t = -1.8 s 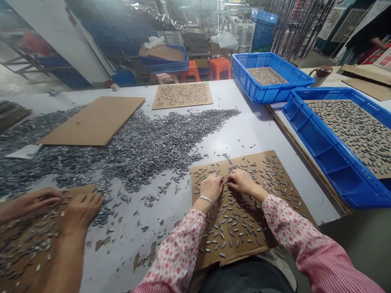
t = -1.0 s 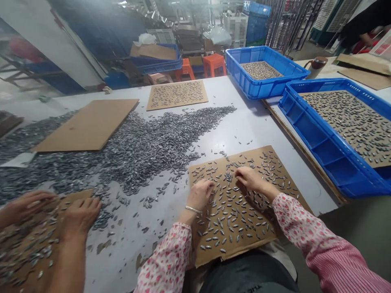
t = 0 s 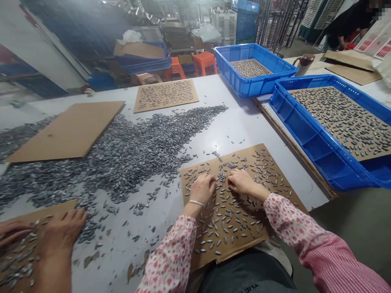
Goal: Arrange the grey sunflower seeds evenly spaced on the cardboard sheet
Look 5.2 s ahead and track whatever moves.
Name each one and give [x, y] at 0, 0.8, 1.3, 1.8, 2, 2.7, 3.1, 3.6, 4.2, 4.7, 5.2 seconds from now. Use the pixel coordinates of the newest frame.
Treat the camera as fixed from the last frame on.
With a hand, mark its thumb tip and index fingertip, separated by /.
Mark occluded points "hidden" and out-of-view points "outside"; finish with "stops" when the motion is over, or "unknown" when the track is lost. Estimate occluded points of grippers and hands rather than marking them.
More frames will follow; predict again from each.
small bunch of grey sunflower seeds: [224, 178] [218, 169] [219, 169] [213, 169] [217, 170] [214, 167] [213, 167] [203, 171] [194, 175] [194, 178] [194, 179]
left hand: [215, 182]/[216, 182] [214, 175]/[214, 175] [201, 174]/[202, 173] [213, 175]/[211, 177] [213, 175]/[212, 177] [189, 171]/[191, 171] [178, 177]/[179, 177] [171, 178]/[172, 178] stops
right hand: [229, 184]/[230, 185] [220, 173]/[222, 172] [219, 173]/[220, 173] [215, 169]/[215, 170] [218, 170]/[219, 171] [215, 169]/[216, 169] [215, 167]/[216, 169] [204, 170]/[205, 170] [196, 174]/[197, 174] [196, 177]/[197, 177] [196, 179]/[198, 179]

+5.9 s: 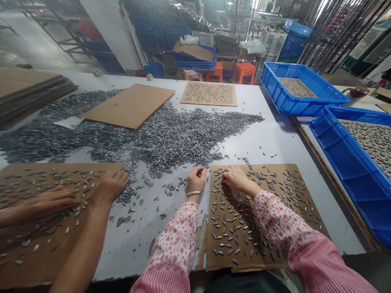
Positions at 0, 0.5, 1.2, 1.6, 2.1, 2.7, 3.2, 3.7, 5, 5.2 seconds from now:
small bunch of grey sunflower seeds: [222, 178] [231, 168] [244, 178] [249, 168] [248, 172] [243, 169] [243, 168] [238, 167] [241, 169] [244, 167]
right hand: [223, 180]/[224, 180] [231, 168]/[231, 170] [244, 178]/[245, 179] [250, 167]/[249, 168] [249, 173]/[250, 173] [244, 168]/[243, 169] [245, 169]/[244, 169] [239, 165]/[240, 167] [242, 170]/[243, 170] [245, 165]/[245, 166]

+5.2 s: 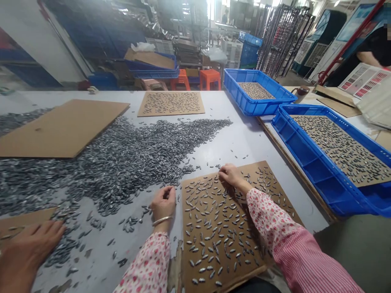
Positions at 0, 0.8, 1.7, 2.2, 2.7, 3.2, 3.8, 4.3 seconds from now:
right hand: [220, 173]/[220, 174] [222, 177]/[222, 177] [225, 170]/[225, 172] [227, 173]/[228, 176] [227, 177]/[228, 178] [224, 181]/[225, 181] [223, 178]/[224, 178] [225, 177]/[225, 177]

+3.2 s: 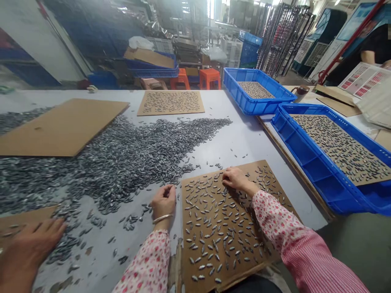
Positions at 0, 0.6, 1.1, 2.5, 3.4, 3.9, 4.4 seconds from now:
small bunch of grey sunflower seeds: [222, 180] [221, 177] [223, 175] [224, 183] [219, 182] [216, 184] [217, 187]
right hand: [223, 181]/[224, 180] [222, 178]/[223, 177] [224, 176]/[224, 176] [224, 185]/[225, 185] [218, 181]/[219, 181] [217, 184]/[218, 184] [218, 188]/[220, 187]

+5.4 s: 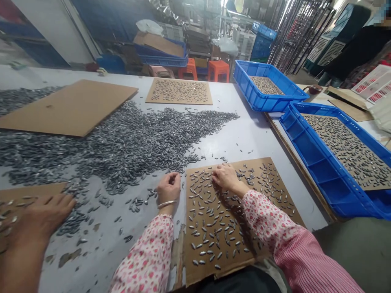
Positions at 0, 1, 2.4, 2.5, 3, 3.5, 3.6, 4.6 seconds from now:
small bunch of grey sunflower seeds: [213, 177] [223, 179] [224, 189] [225, 190] [222, 189] [221, 184] [221, 183] [224, 186]
right hand: [214, 174]/[216, 176] [224, 179]/[226, 179] [224, 189]/[226, 188] [225, 191]/[227, 190] [222, 190]/[225, 189] [221, 183]/[224, 183] [223, 182]/[225, 182] [225, 185]/[227, 187]

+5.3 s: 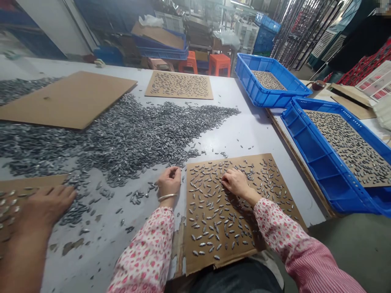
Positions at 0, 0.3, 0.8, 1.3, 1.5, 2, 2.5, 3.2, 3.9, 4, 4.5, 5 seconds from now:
small bunch of grey sunflower seeds: [222, 181] [222, 181] [223, 181] [209, 190] [209, 190] [230, 179] [232, 181] [233, 193] [241, 187] [239, 192] [236, 191] [239, 188]
right hand: [223, 181]/[225, 181] [224, 180]/[226, 182] [223, 181]/[225, 181] [210, 189]/[212, 189] [210, 187]/[213, 189] [231, 178]/[235, 178] [233, 181]/[234, 180] [233, 193]/[235, 192] [241, 187]/[242, 187] stops

